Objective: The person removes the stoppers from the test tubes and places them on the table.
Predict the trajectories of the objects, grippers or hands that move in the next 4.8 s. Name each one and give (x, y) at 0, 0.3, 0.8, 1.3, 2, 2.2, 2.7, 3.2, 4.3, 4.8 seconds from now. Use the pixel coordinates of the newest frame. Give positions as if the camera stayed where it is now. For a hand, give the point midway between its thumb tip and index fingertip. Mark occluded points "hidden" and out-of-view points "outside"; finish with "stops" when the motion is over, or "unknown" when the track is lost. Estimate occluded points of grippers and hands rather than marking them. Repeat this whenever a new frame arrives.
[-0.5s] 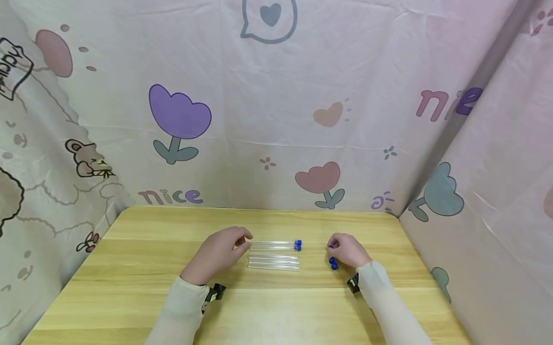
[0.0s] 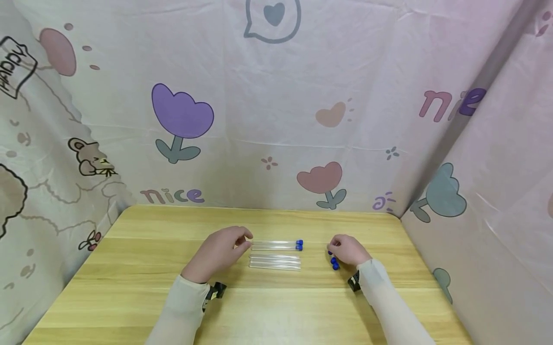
clear test tube: (274, 248) (274, 248) (274, 248) (274, 248) (274, 248) (274, 248) (274, 248) (274, 248) (278, 241) (275, 230)
blue stopper: (299, 248) (299, 248) (299, 248) (299, 248) (299, 248) (299, 248) (299, 248) (299, 248) (304, 241) (308, 229)
left hand: (245, 246) (245, 246) (247, 245) (247, 242) (247, 243) (246, 242) (246, 244) (247, 248) (248, 245) (238, 234)
right hand: (325, 252) (327, 250) (325, 235) (306, 234) (305, 235) (304, 236) (305, 236) (304, 239) (305, 238) (299, 232)

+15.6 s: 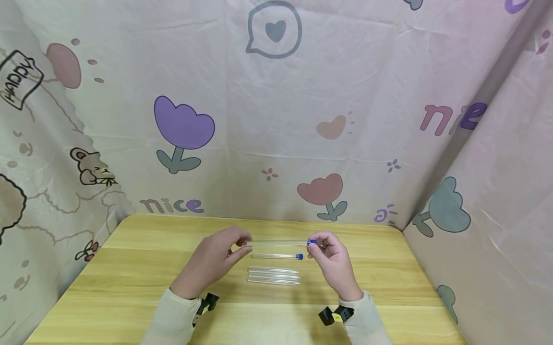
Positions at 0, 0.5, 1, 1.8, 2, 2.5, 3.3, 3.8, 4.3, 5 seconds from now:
clear test tube: (279, 243) (280, 243) (280, 243) (276, 254) (277, 256) (277, 263) stops
blue stopper: (312, 242) (312, 242) (313, 242) (315, 239) (315, 239) (318, 237) (315, 238) (317, 237) (310, 243) (330, 257)
left hand: (244, 248) (245, 250) (245, 249) (246, 256) (248, 257) (248, 260) (244, 263) (236, 246) (236, 247) (240, 250)
right hand: (305, 244) (306, 244) (307, 244) (309, 240) (308, 241) (311, 240) (307, 241) (309, 238) (302, 246) (327, 259)

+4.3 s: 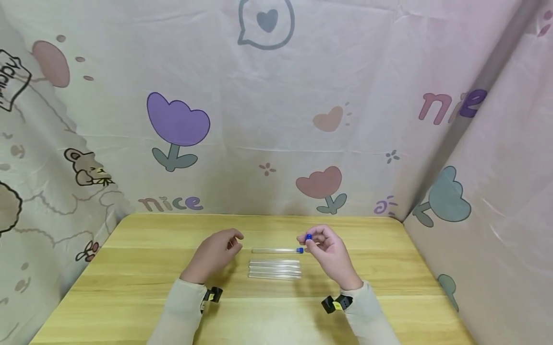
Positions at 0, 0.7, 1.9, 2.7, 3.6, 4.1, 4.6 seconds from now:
blue stopper: (308, 238) (330, 251) (332, 257) hidden hidden hidden hidden
left hand: (235, 244) (240, 247) (240, 248) (240, 247) (239, 248) (246, 253) (247, 250)
right hand: (301, 241) (326, 253) (325, 250) (301, 246) stops

